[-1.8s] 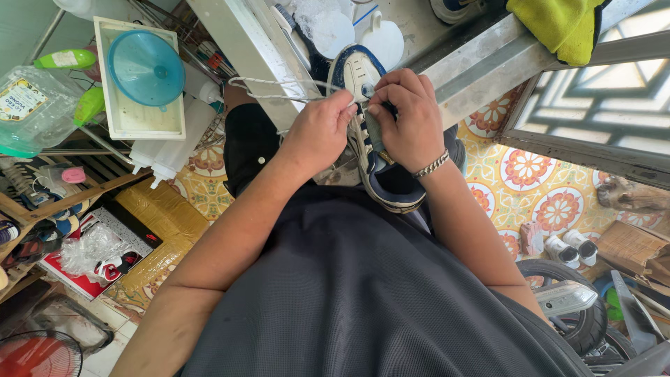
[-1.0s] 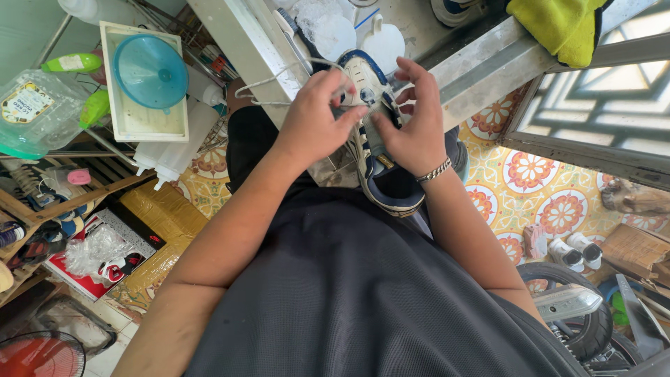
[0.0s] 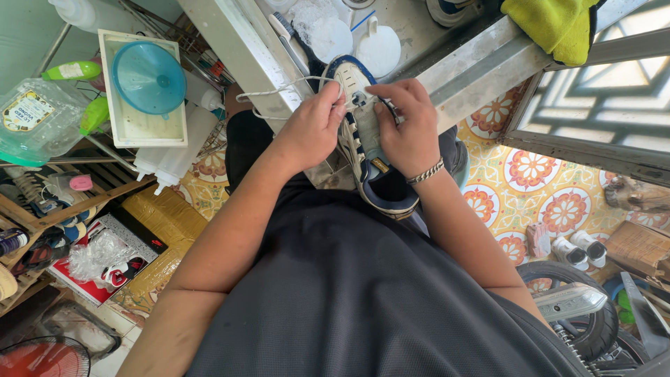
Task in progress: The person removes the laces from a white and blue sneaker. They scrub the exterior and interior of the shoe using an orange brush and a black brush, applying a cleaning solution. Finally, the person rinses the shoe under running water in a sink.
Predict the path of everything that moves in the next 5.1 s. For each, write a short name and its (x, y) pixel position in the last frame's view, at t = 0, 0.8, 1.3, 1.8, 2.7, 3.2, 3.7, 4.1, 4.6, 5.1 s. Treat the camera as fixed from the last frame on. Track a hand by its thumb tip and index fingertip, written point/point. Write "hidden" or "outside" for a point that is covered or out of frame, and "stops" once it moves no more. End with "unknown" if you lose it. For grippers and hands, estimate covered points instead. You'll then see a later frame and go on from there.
white and blue sneaker: (371, 138) (370, 140) (369, 140) (383, 134) (302, 95) (291, 101) (274, 97) (288, 89) (312, 86) (320, 92)
white shoelace: (281, 92) (283, 96) (291, 36) outside outside stops
orange brush: hidden hidden outside outside outside outside outside outside outside (431, 33)
left hand: (346, 103)/(341, 100) (348, 106)/(348, 109) (303, 32)/(306, 62) outside (245, 105)/(247, 90) (250, 148)/(253, 122) (274, 102)/(269, 101) (282, 106)/(283, 93) (310, 93)/(315, 71) (325, 100)/(330, 82)
right hand: (379, 106)/(370, 89) (374, 103)/(377, 100) (372, 120)/(387, 94) (416, 118)/(409, 116) (372, 34)/(370, 7) (373, 4)/(389, 8) outside outside (386, 68)/(390, 64) (426, 52)/(434, 32)

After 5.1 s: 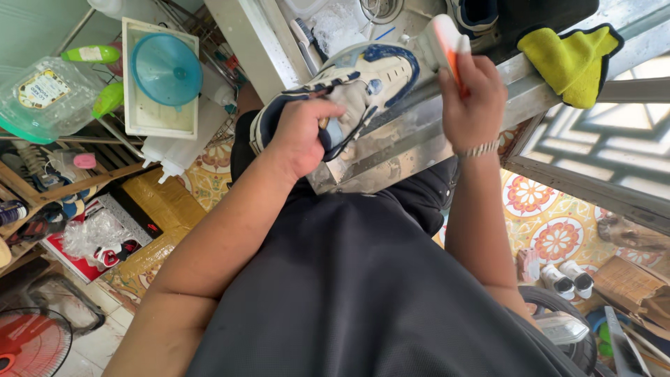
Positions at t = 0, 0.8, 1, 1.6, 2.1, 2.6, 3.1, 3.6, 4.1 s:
white and blue sneaker: (335, 99) (336, 104) (348, 113) (354, 115) (364, 108) (343, 114) (341, 116) (340, 118) (345, 114)
orange brush: (450, 54) (371, 114) (405, 98) (411, 104) (402, 113) (372, 141) (372, 141) (391, 116) (386, 125)
left hand: (339, 108)/(346, 91) (372, 143)/(377, 115) (362, 147)/(376, 117) (359, 157)/(378, 117) (360, 156)/(371, 122) (345, 128)/(358, 120) (344, 122)/(361, 118) (340, 125)/(357, 119) (341, 123)/(362, 118)
right hand: (444, 71)/(454, 52) (371, 131)/(375, 106) (397, 107)/(406, 85) (402, 114)/(411, 95) (393, 128)/(403, 102) (377, 154)/(371, 130) (380, 149)/(380, 137) (387, 128)/(388, 99) (382, 133)/(374, 118)

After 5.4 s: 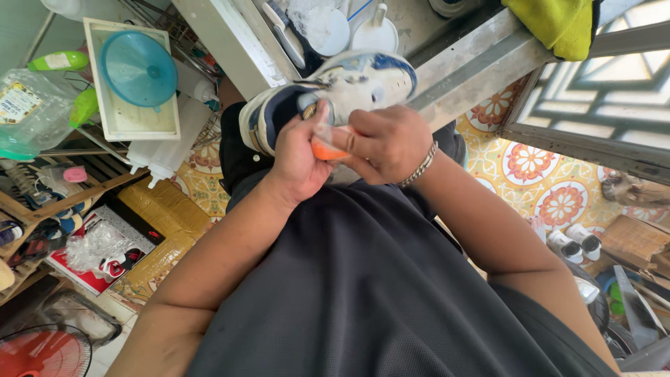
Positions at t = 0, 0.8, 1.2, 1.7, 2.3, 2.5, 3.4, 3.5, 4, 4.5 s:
white and blue sneaker: (327, 96) (314, 94) (316, 97) (316, 99) (319, 98) (318, 96) (293, 85) (284, 74) (286, 77) (308, 84)
orange brush: (333, 148) (337, 128) (360, 109) (363, 113) (372, 105) (345, 138) (398, 32) outside (382, 44) (359, 90)
left hand: (320, 101)/(348, 96) (312, 102)/(340, 95) (312, 105)/(337, 97) (312, 107)/(337, 99) (300, 99)/(327, 86) (298, 101)/(327, 87) (253, 90)/(281, 68) (243, 83)/(267, 61) (267, 84)/(279, 73) (281, 80)/(313, 68)
right hand: (357, 155)/(336, 136) (360, 133)/(356, 123) (363, 117)/(354, 93) (375, 115)/(365, 98) (372, 115)/(366, 89) (354, 138)/(347, 126) (390, 49)/(395, 28) (397, 21)/outside (379, 60)/(379, 54) (365, 112)/(374, 110)

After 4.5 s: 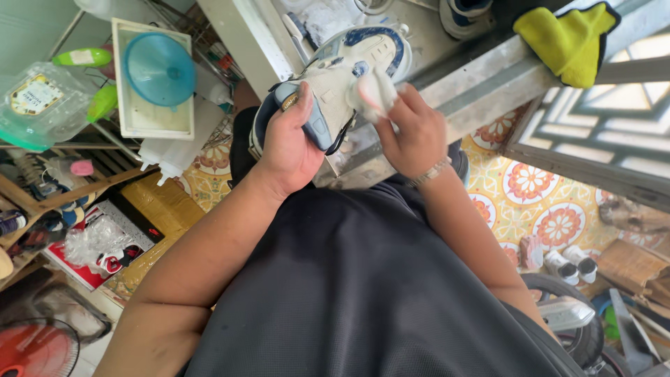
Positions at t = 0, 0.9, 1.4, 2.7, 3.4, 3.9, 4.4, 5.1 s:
orange brush: (377, 98) (389, 82) (386, 76) (341, 110) (350, 105) (382, 79) (384, 92) (432, 73)
left hand: (304, 84)/(336, 74) (312, 89)/(344, 79) (314, 92)/(347, 81) (351, 131)/(354, 105) (340, 120)/(344, 105) (332, 119)/(337, 96) (343, 126)/(345, 109) (362, 130)/(372, 122)
right hand: (381, 120)/(391, 119) (387, 110)/(402, 110) (378, 108)/(395, 109) (351, 131)/(379, 133) (369, 118)/(388, 117) (370, 112)/(389, 121) (390, 111)/(405, 117) (415, 91)/(426, 107)

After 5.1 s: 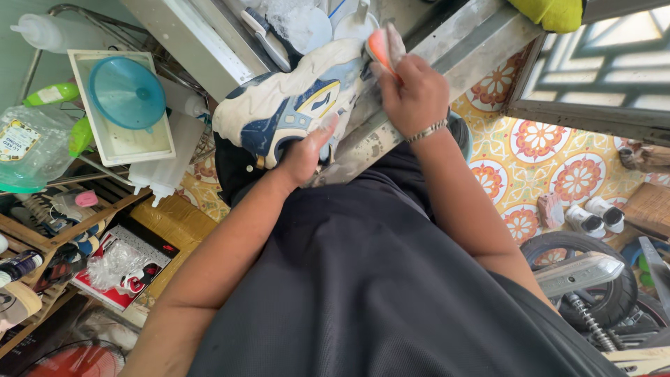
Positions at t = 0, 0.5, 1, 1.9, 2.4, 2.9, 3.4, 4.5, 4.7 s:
white and blue sneaker: (293, 101) (295, 106) (287, 108) (282, 108) (283, 101) (249, 121) (258, 92) (313, 126) (314, 128)
orange brush: (385, 52) (347, 80) (312, 89) (297, 90) (339, 29) (357, 29) (386, 28) (376, 78) (382, 81)
left hand: (330, 124)/(341, 113) (339, 135)/(346, 125) (341, 136)/(344, 122) (345, 140)/(344, 113) (308, 107)/(318, 99) (231, 133)/(230, 121) (234, 81)/(226, 75) (361, 63)/(353, 81) (365, 89)/(354, 88)
right hand: (372, 75)/(387, 89) (351, 98)/(370, 103) (339, 96)/(348, 87) (324, 97)/(324, 85) (338, 35)/(348, 30) (344, 59)/(357, 43) (386, 39)/(383, 14) (392, 63)/(397, 65) (400, 62)/(403, 63)

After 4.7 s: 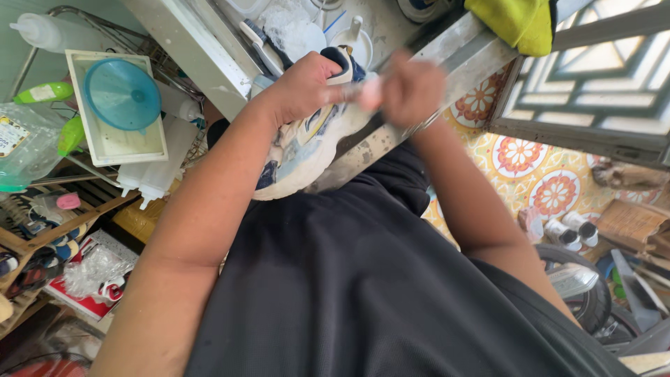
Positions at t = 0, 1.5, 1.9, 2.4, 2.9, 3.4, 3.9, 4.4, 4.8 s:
white and blue sneaker: (309, 134) (319, 109) (316, 113) (311, 115) (308, 120) (311, 120) (337, 78) (331, 97) (323, 91)
orange brush: (373, 92) (392, 89) (398, 91) (388, 102) (377, 121) (374, 130) (428, 91) (393, 117) (363, 153)
left hand: (357, 98)/(347, 98) (348, 158)/(337, 155) (344, 160)/(337, 158) (337, 164)/(330, 164) (341, 160)/(331, 160) (340, 161)/(332, 159) (374, 138)/(352, 77) (373, 162)/(349, 117) (368, 162)/(345, 124)
right hand: (389, 74)/(392, 76) (411, 72)/(420, 45) (420, 69)/(421, 44) (404, 85)/(410, 79) (399, 104)/(404, 98) (392, 111)/(402, 106) (456, 64)/(454, 87) (405, 99)/(414, 108) (380, 133)/(391, 136)

